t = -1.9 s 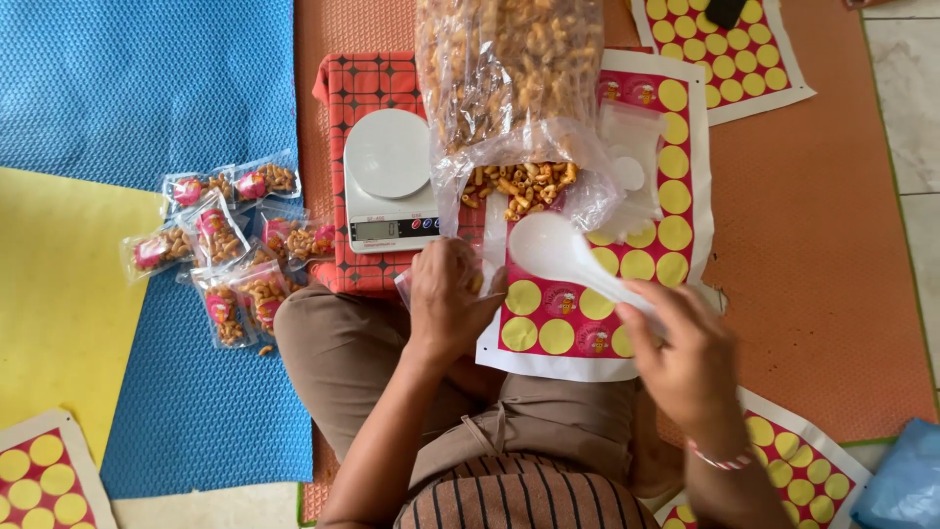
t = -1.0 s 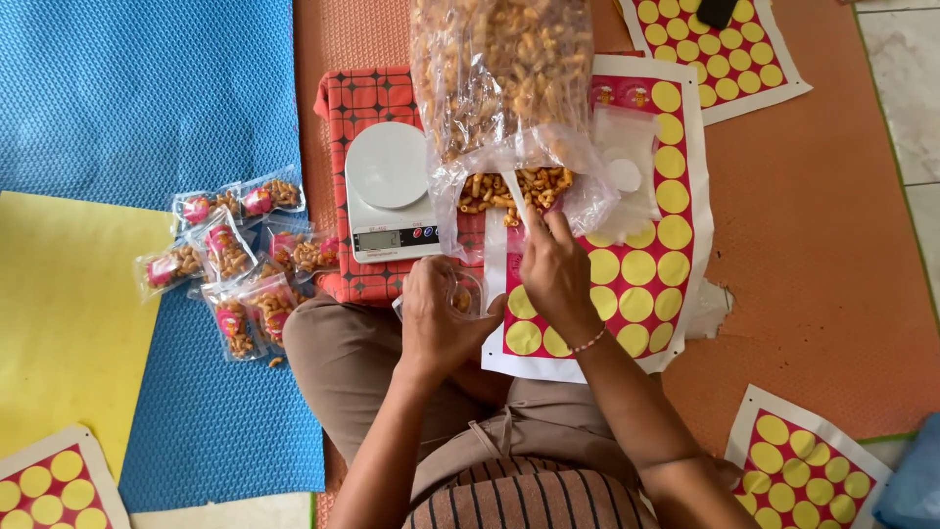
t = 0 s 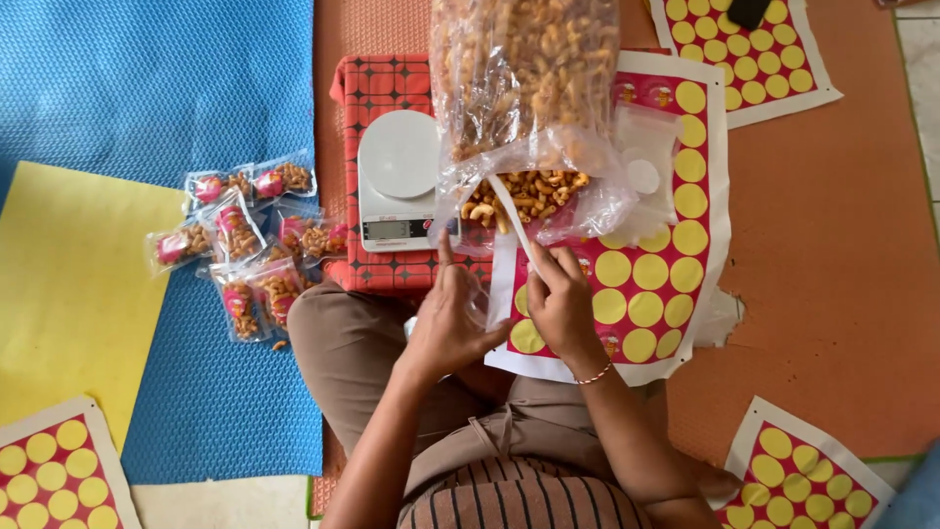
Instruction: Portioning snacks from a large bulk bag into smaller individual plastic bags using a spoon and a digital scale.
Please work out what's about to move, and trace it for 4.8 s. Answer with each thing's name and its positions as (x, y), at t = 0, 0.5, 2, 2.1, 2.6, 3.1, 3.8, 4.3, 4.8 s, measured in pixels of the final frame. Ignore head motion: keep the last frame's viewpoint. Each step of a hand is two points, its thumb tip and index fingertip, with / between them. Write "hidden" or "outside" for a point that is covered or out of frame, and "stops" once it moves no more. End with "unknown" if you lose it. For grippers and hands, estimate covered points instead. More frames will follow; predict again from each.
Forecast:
white plastic spoon: (517, 225) (534, 257) (557, 261) (559, 269) (574, 293) (559, 293) (659, 359) (656, 305) (535, 218)
small clear zip pouch with pink label: (461, 309) (464, 328) (466, 295) (466, 288) (481, 282) (455, 300) (457, 324) (479, 317) (498, 316)
left hand: (506, 319)/(472, 289) (504, 343)/(473, 305) (518, 311)/(471, 275) (520, 297)/(468, 267) (518, 280)/(477, 257) (520, 299)/(455, 273) (473, 306)/(414, 281) (530, 315)/(489, 266) (534, 321)/(519, 275)
right hand: (533, 270)/(527, 242) (555, 298)/(551, 271) (595, 306)/(591, 279) (599, 319)/(593, 293) (615, 355)/(616, 326) (506, 380)/(522, 336) (510, 334)/(522, 336) (534, 339)/(545, 300) (504, 305)/(503, 249)

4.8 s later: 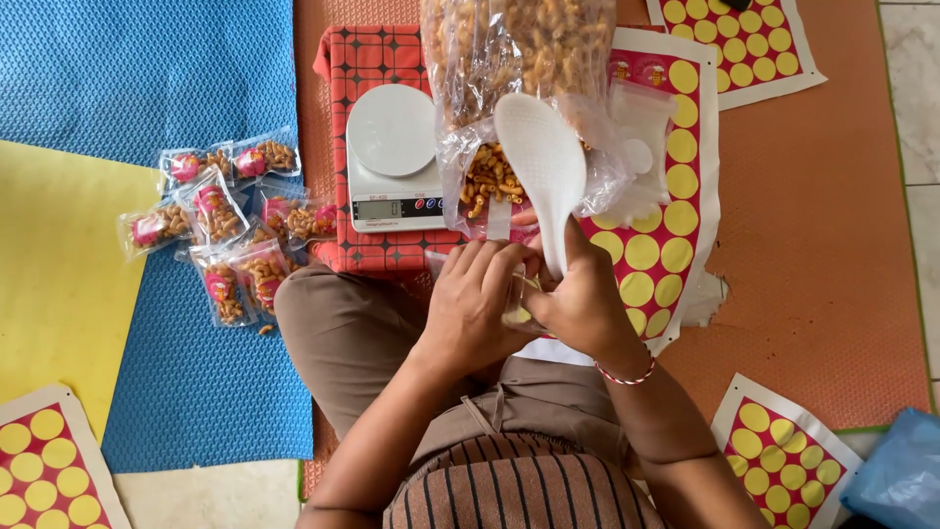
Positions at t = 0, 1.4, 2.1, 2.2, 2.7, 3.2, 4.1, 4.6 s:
white plastic spoon: (551, 191) (538, 239) (579, 259) (586, 255) (508, 228) (521, 236) (563, 258) (523, 241)
small clear zip pouch with pink label: (507, 291) (475, 272) (493, 255) (480, 257) (457, 268) (459, 262) (490, 250) (435, 279)
left hand: (543, 298)/(532, 249) (509, 293)/(477, 255) (530, 254)/(487, 235) (516, 258)/(475, 240) (489, 273)/(452, 249) (497, 268)/(454, 238) (524, 261)/(476, 229) (475, 284)/(428, 255)
right hand: (513, 280)/(515, 222) (559, 270)/(554, 250) (606, 317)/(602, 277) (616, 303)/(605, 269) (520, 243)/(512, 230) (536, 260)/(535, 237) (611, 299)/(599, 282) (546, 260)/(540, 245)

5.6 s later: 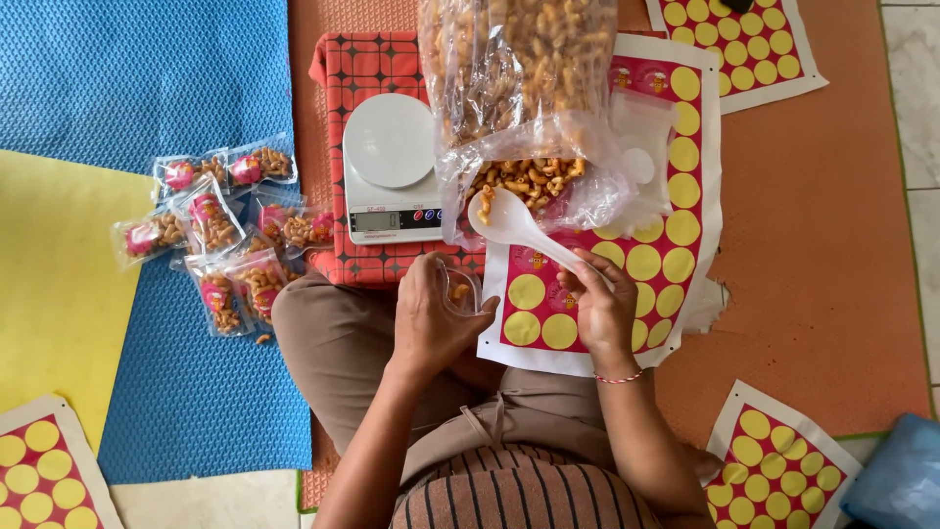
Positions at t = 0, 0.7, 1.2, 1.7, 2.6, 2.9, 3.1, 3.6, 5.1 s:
white plastic spoon: (532, 237) (585, 291) (591, 267) (527, 229) (572, 292) (603, 256) (585, 233) (539, 230) (557, 248)
small clear zip pouch with pink label: (458, 291) (485, 267) (434, 292) (426, 303) (486, 265) (476, 272) (470, 291) (475, 288) (477, 276)
left hand: (494, 305)/(450, 264) (515, 292)/(474, 243) (472, 295)/(427, 267) (467, 309)/(415, 275) (520, 287)/(476, 249) (501, 274)/(473, 263) (513, 299)/(467, 275) (516, 297)/(472, 269) (523, 281)/(472, 255)
right hand: (580, 264)/(579, 249) (653, 323)/(648, 305) (652, 286)/(639, 282) (568, 243)/(560, 233) (649, 335)/(637, 326) (674, 297)/(661, 284) (625, 253)/(615, 245) (575, 255)/(571, 244) (595, 292)/(587, 280)

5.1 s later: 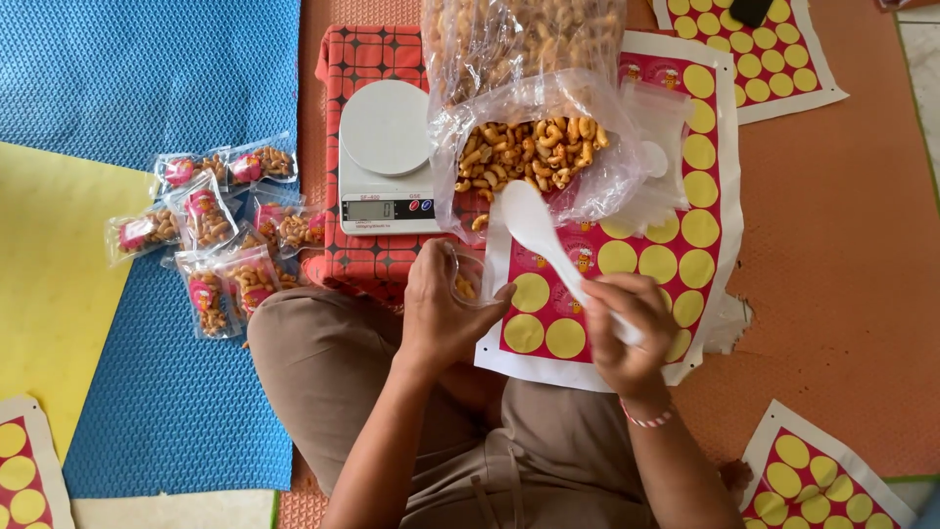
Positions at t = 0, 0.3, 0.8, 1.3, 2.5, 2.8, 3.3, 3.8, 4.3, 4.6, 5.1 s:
white plastic spoon: (552, 250) (517, 226) (519, 233) (504, 240) (519, 228) (523, 229) (547, 225) (588, 285) (583, 258) (519, 229) (514, 234)
small clear zip pouch with pink label: (467, 279) (454, 293) (483, 287) (494, 298) (480, 295) (490, 295) (495, 288) (501, 269) (486, 282) (462, 286) (465, 285)
left hand: (517, 287)/(462, 257) (497, 309)/(457, 273) (519, 306)/(478, 240) (518, 316)/(484, 275) (516, 311)/(474, 270) (523, 313)/(486, 275) (531, 314)/(493, 271) (534, 296)/(492, 240) (531, 288)/(483, 254) (506, 297)/(457, 261) (510, 301)/(463, 259)
right hand: (593, 297)/(584, 284) (545, 277)/(534, 261) (554, 270)/(544, 253) (556, 275)/(548, 256) (563, 259)/(554, 243) (575, 262)/(564, 247) (607, 265)/(596, 247) (677, 332)/(663, 316) (636, 310)/(625, 298) (544, 274)/(534, 261) (552, 263)/(541, 249)

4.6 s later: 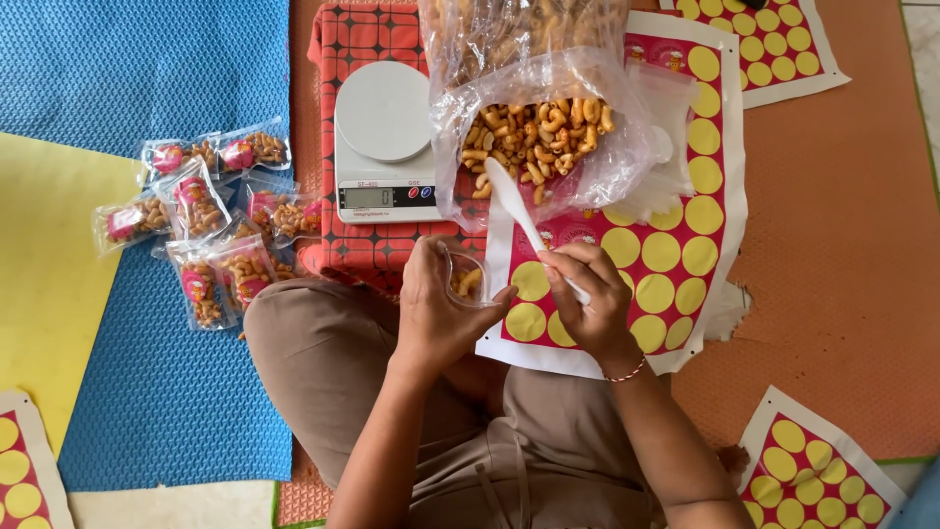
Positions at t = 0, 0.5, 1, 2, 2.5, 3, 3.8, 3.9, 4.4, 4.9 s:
white plastic spoon: (524, 220) (518, 225) (537, 221) (623, 221) (546, 234) (528, 218) (518, 225) (521, 224) (596, 230) (563, 283)
small clear zip pouch with pink label: (466, 279) (469, 278) (483, 282) (500, 251) (483, 283) (491, 288) (480, 289) (484, 289) (488, 256) (486, 251)
left hand: (511, 290)/(461, 253) (515, 294)/(467, 252) (525, 300)/(474, 222) (548, 274)/(491, 229) (524, 305)/(480, 238) (532, 310)/(488, 258) (521, 310)/(477, 271) (529, 312)/(479, 268) (538, 269)/(473, 238) (527, 271)/(474, 209)
right hand: (550, 266)/(539, 252) (557, 255)/(545, 240) (593, 256)/(582, 240) (722, 259)/(707, 246) (587, 260)/(577, 249) (579, 249)/(567, 234) (572, 255)/(561, 240) (579, 255)/(568, 240) (681, 273)/(673, 256) (632, 386)/(628, 361)

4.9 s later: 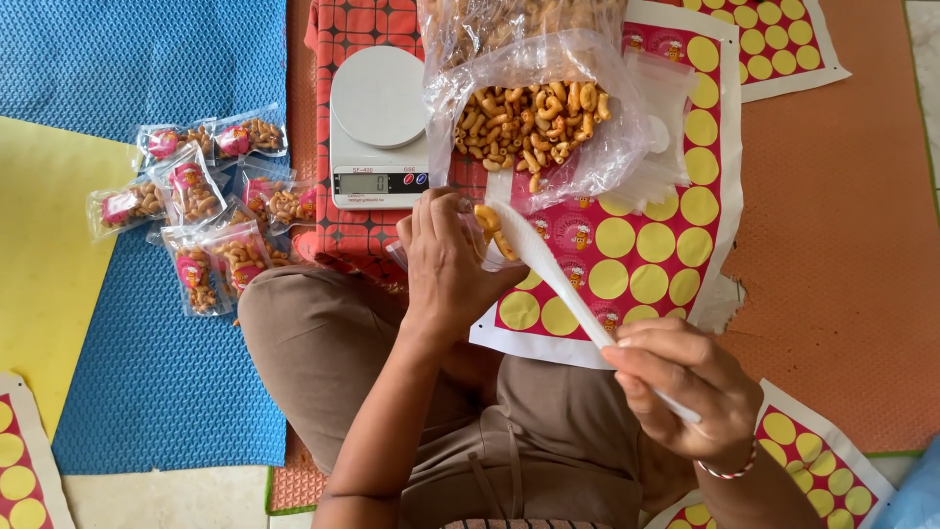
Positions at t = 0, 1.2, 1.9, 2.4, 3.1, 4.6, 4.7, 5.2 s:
white plastic spoon: (552, 275) (516, 202) (515, 212) (523, 220) (515, 215) (531, 275) (522, 271) (530, 270)
small clear zip pouch with pink label: (477, 242) (434, 267) (444, 271) (449, 274) (463, 279) (446, 290) (448, 290) (459, 292)
left hand: (518, 264)/(465, 200) (492, 290)/(439, 237) (493, 298)/(446, 243) (497, 302)/(452, 242) (507, 314)/(467, 241) (485, 317)/(443, 272) (487, 318)/(446, 272) (495, 322)/(462, 240)
right hand: (619, 378)/(616, 354) (540, 254)/(532, 242) (548, 250)/(538, 237) (579, 244)/(568, 229) (577, 240)/(563, 227) (584, 297)/(573, 286) (577, 294)/(567, 286) (594, 299)/(582, 293)

